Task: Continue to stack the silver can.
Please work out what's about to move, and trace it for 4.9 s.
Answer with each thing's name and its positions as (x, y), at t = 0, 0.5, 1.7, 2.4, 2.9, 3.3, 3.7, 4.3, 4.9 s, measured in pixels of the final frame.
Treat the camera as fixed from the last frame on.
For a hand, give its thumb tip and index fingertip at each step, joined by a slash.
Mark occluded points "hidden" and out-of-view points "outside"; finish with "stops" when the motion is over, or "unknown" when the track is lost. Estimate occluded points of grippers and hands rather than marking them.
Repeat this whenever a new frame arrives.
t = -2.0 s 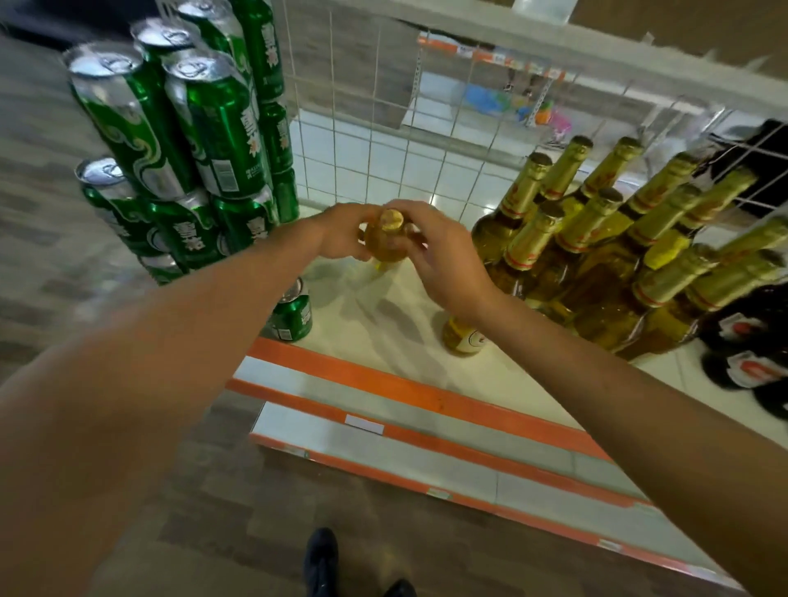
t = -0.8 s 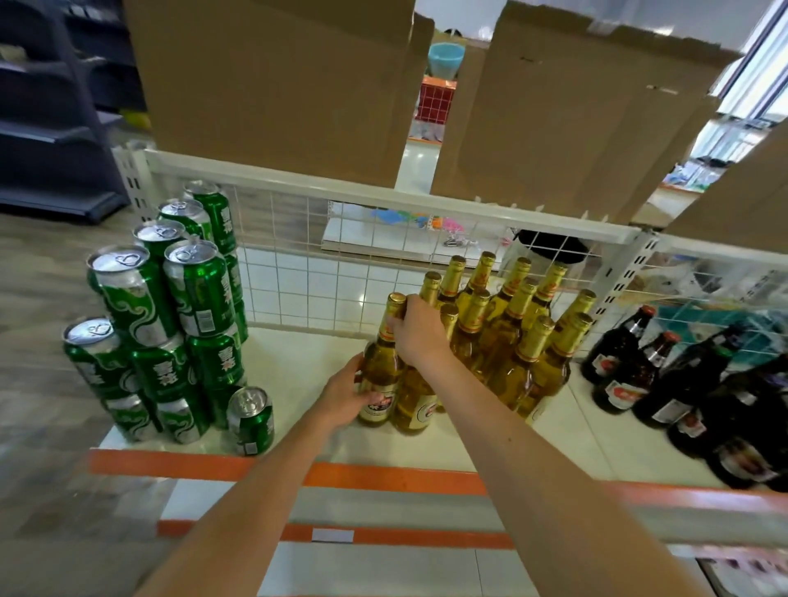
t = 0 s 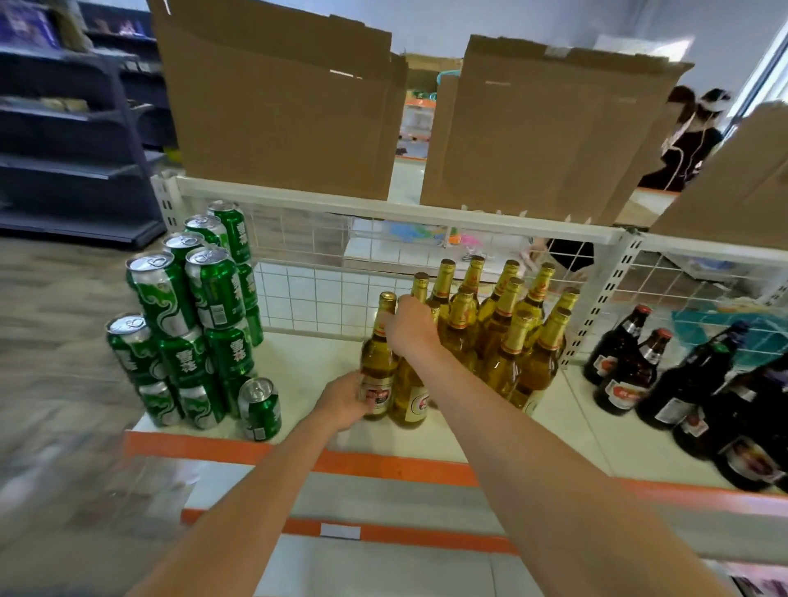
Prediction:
golden glass beer bottle: (378, 362) (430, 400) hidden hidden hidden hidden hidden hidden hidden
left hand: (383, 403)/(375, 379) (593, 464)/(558, 420) outside outside outside outside outside outside outside
right hand: (388, 312)/(394, 313) (668, 450)/(661, 431) outside outside outside outside outside outside outside

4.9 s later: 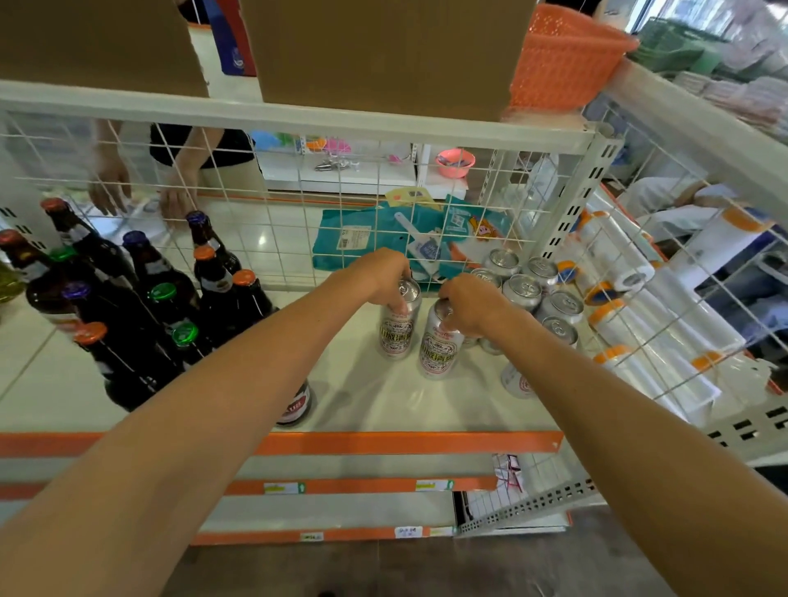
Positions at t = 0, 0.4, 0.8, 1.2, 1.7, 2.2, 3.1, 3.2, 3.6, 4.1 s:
silver can: (398, 320) (398, 324) (398, 320) (399, 320) (398, 317) (388, 280) stops
silver can: (441, 338) (439, 342) (441, 339) (442, 336) (440, 335) (441, 330) (419, 274) stops
left hand: (404, 311)/(405, 280) (405, 313)/(403, 287) (403, 309)/(402, 286) (402, 309)/(400, 285) (405, 312)/(401, 283) (394, 276)/(391, 251) (394, 260)/(393, 248) (391, 262)/(392, 247) (395, 260)/(394, 242) (395, 263)/(397, 239)
right hand: (441, 319)/(447, 303) (443, 320)/(450, 310) (442, 322)/(446, 303) (445, 325)/(441, 300) (444, 333)/(445, 300) (441, 329)/(442, 301) (422, 260)/(423, 245) (423, 257)/(420, 235) (423, 248)/(417, 232) (415, 270)/(425, 240)

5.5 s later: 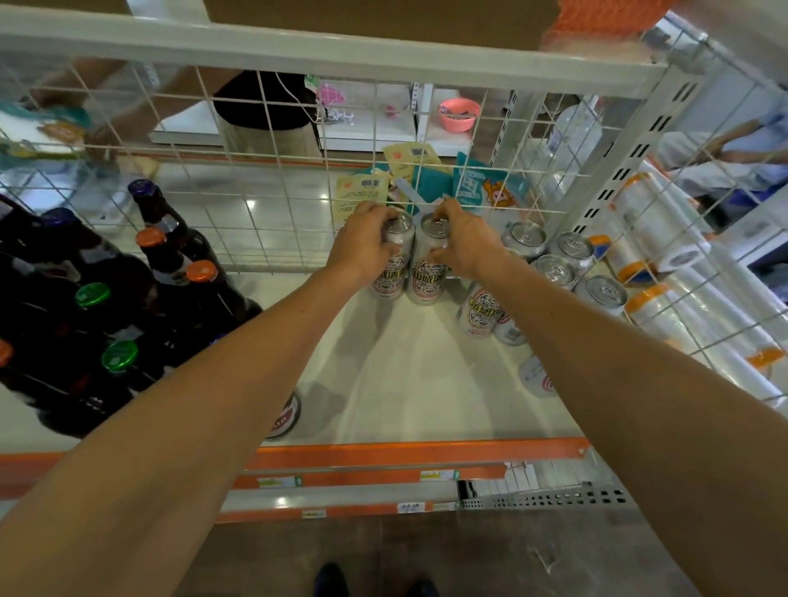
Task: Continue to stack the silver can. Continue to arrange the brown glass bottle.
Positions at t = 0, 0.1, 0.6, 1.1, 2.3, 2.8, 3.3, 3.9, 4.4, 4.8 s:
silver can: (392, 260) (390, 258) (393, 258) (394, 257) (411, 265) stops
silver can: (428, 261) (428, 260) (431, 257) (447, 242) stops
silver can: (481, 306) (481, 306) (481, 306) (481, 306) (465, 306) (439, 311) (436, 315) (428, 311) (418, 310) (388, 295)
silver can: (532, 299) (532, 299) (532, 299) (532, 299) (572, 334) (556, 331) (546, 325) (542, 321) (531, 323) (475, 319)
left hand: (395, 247)/(396, 213) (395, 247)/(396, 212) (392, 246)/(395, 212) (393, 233)/(390, 200) (474, 287)/(471, 258) (433, 282)/(464, 261) (440, 293)/(457, 268) (444, 289)/(448, 258) (426, 290)/(437, 257) (395, 271)/(407, 246)
right hand: (426, 260)/(437, 216) (426, 258)/(438, 216) (430, 255)/(440, 214) (448, 239)/(465, 210) (529, 284)/(559, 274) (525, 291)/(552, 270) (531, 298)/(530, 253) (534, 294)/(527, 251) (508, 289)/(514, 254) (473, 293)/(462, 249)

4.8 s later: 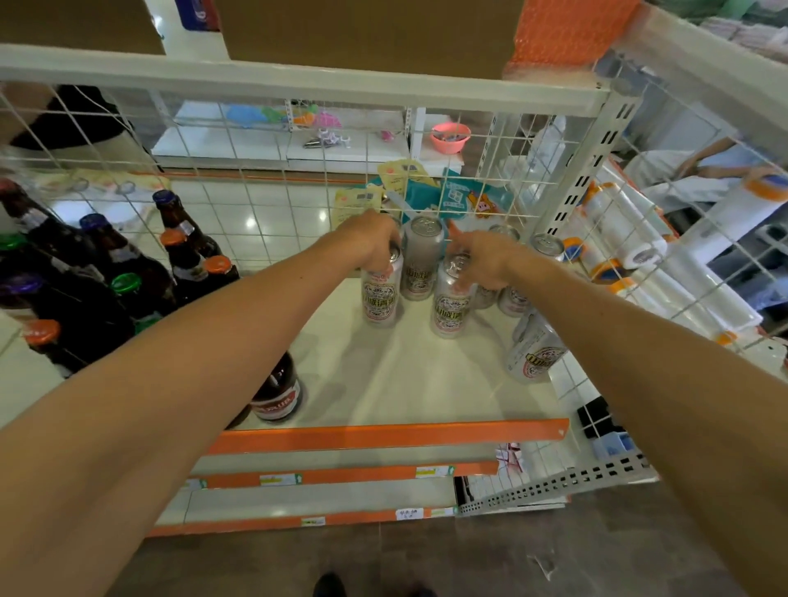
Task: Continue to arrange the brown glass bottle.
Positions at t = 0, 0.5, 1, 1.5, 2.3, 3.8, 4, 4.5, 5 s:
silver can: (380, 289) (385, 288) (387, 289) (388, 290) (388, 289) (400, 263) stops
silver can: (452, 298) (420, 283) (423, 286) (429, 287) (436, 286) (476, 315) stops
silver can: (537, 352) (537, 352) (537, 352) (537, 352) (537, 352) (458, 326) (417, 325) (383, 325) (389, 326)
silver can: hidden hidden hidden (574, 284) (574, 284) (551, 320) stops
left hand: (387, 268)/(397, 247) (393, 270)/(407, 249) (397, 269)/(409, 247) (397, 269)/(406, 246) (395, 270)/(397, 248) (465, 309)/(451, 289) (425, 305)/(418, 278) (389, 308)/(381, 282) (392, 307)/(390, 277)
right hand: (455, 286)/(446, 248) (427, 272)/(419, 236) (430, 277)/(420, 240) (433, 276)/(420, 242) (432, 277)/(421, 236) (567, 290)/(571, 279) (558, 291)/(565, 274) (528, 290)/(533, 265) (551, 293)/(558, 272)

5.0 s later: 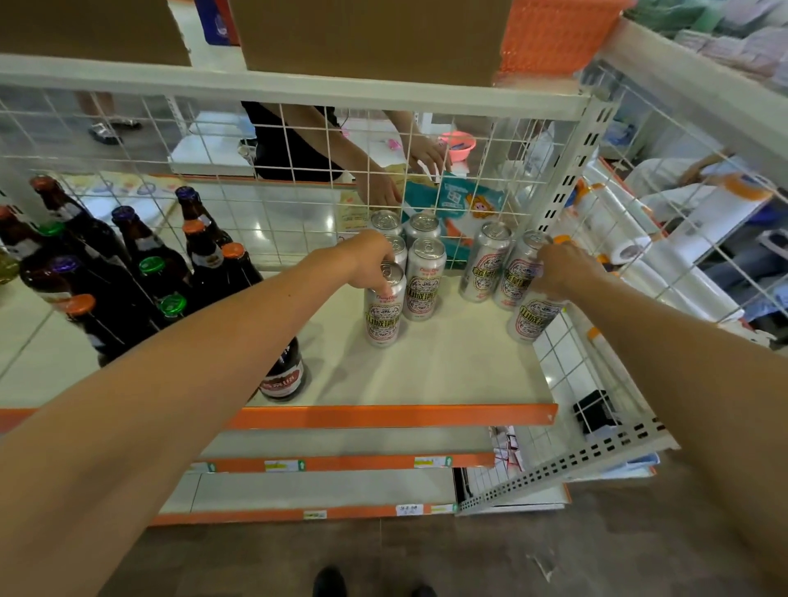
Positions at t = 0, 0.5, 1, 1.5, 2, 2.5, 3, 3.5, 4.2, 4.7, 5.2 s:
silver can: (384, 306) (389, 308) (389, 308) (389, 308) (389, 308) (389, 308) (382, 306) (388, 304) (407, 308) stops
silver can: (536, 310) (538, 307) (483, 310) (432, 305) (424, 307) (422, 306) (419, 306) (425, 305) stops
silver can: (485, 262) (485, 262) (485, 262) (485, 262) (485, 262) (485, 262) (485, 262) (485, 262) (485, 262) (498, 261) (511, 294)
left hand: (389, 294)/(388, 266) (438, 267)/(430, 240) (497, 311)/(496, 263) (450, 304)/(442, 265) (436, 306)/(426, 261) (423, 298)/(421, 239) (393, 306)/(387, 260) (398, 305)/(394, 261) (500, 242)/(484, 229) (507, 257)/(497, 236) (538, 259)/(498, 247)
right hand: (539, 283)/(546, 264) (543, 286)/(561, 272) (488, 284)/(504, 277) (482, 274)/(500, 271) (470, 282)/(491, 274) (451, 295)/(469, 291) (413, 301)/(440, 279) (420, 301)/(445, 284) (523, 311)/(536, 287) (529, 311)/(543, 292) (512, 300)/(518, 280)

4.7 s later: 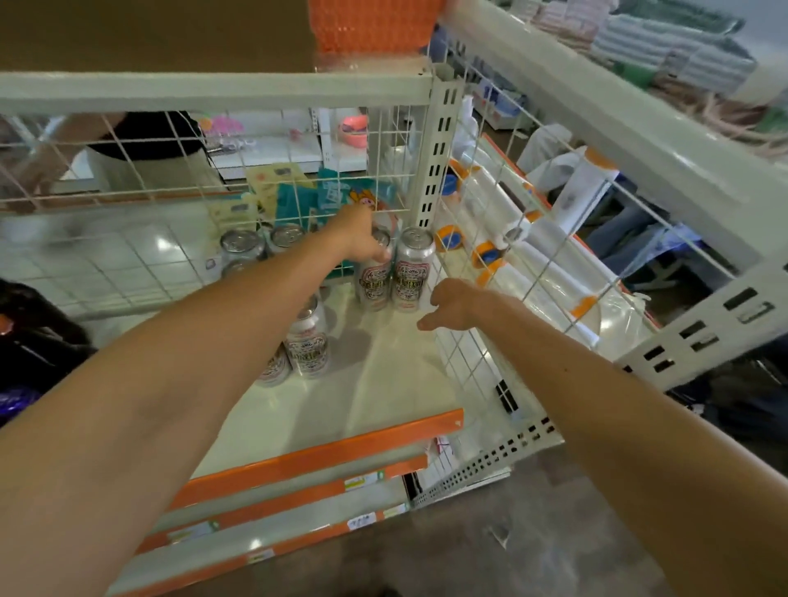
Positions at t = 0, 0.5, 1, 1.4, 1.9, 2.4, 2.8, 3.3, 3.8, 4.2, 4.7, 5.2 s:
silver can: (374, 270) (381, 317) (319, 385) (237, 428) (235, 415) (231, 422) (229, 413) (242, 392) stops
silver can: (411, 268) (411, 268) (411, 268) (411, 268) (411, 268) (411, 268) (411, 268) (411, 268) (406, 273) (407, 295) (355, 358) (336, 389)
left hand: (386, 262)/(374, 240) (406, 267)/(362, 260) (352, 310)/(301, 301) (282, 356)/(238, 357) (272, 350)/(224, 340) (260, 374)/(218, 364) (257, 369)/(215, 361) (306, 273)/(278, 276) (338, 267)/(331, 251) (339, 285)/(335, 258) (382, 361)/(360, 300) (358, 400)/(343, 344)
right hand: (416, 319)/(432, 293) (389, 316)/(396, 290) (375, 349)/(396, 298) (343, 394)/(368, 349) (342, 401)/(365, 360) (296, 400)/(316, 363) (294, 393)/(315, 360) (391, 307)/(410, 291) (398, 250)/(417, 234) (399, 273)/(423, 267) (344, 318)/(374, 311) (353, 323)/(389, 312)

